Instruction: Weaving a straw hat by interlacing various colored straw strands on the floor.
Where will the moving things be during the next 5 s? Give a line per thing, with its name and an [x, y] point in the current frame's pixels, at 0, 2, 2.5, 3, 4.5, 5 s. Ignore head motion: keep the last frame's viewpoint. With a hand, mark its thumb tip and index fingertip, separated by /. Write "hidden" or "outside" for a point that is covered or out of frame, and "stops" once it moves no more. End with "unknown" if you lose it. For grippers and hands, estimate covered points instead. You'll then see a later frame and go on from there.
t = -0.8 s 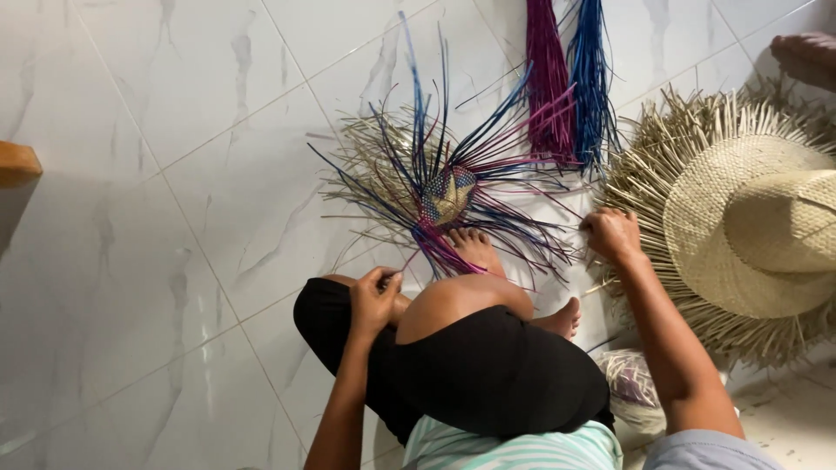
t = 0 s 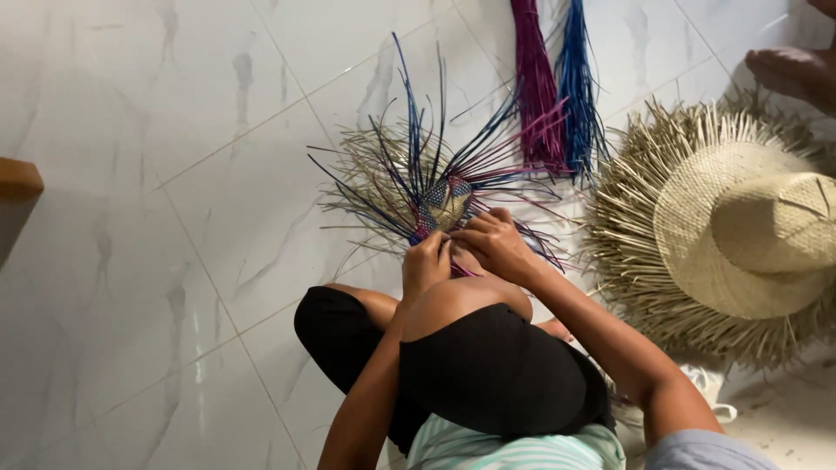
magenta straw strand: [444, 243] [382, 278] hidden hidden hidden hidden
natural beige straw strand: hidden hidden hidden hidden [272, 220] [293, 169]
left hand: [450, 246]/[451, 241] [354, 302]/[358, 305] [316, 302]/[321, 302] [306, 331]/[309, 330] [153, 398]/[170, 392] [150, 382]/[106, 395]
right hand: [458, 244]/[456, 238] [766, 311]/[817, 307] unknown

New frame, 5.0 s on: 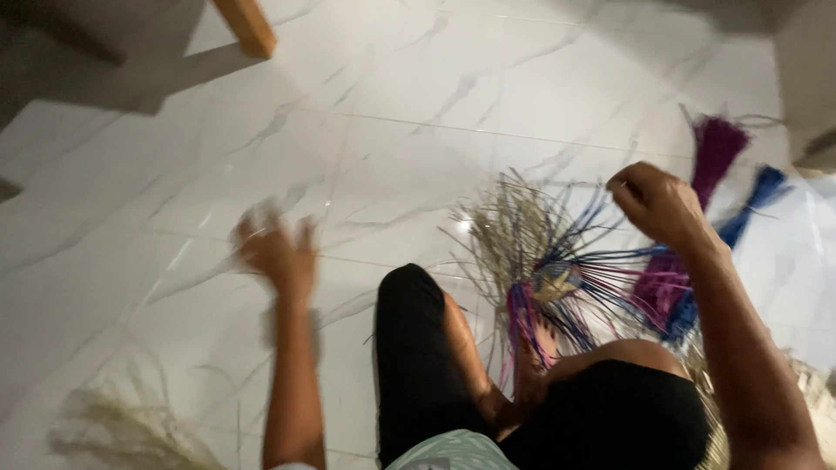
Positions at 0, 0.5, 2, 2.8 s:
natural beige straw strand: [549, 184] [530, 192] [436, 237] [482, 220]
left hand: [315, 224]/[284, 204] [447, 235]/[452, 238] [417, 243]/[419, 250] [346, 303]/[348, 279]
right hand: [615, 187]/[616, 188] [598, 172]/[598, 169] [466, 234]/[470, 239] [501, 227]/[495, 207]

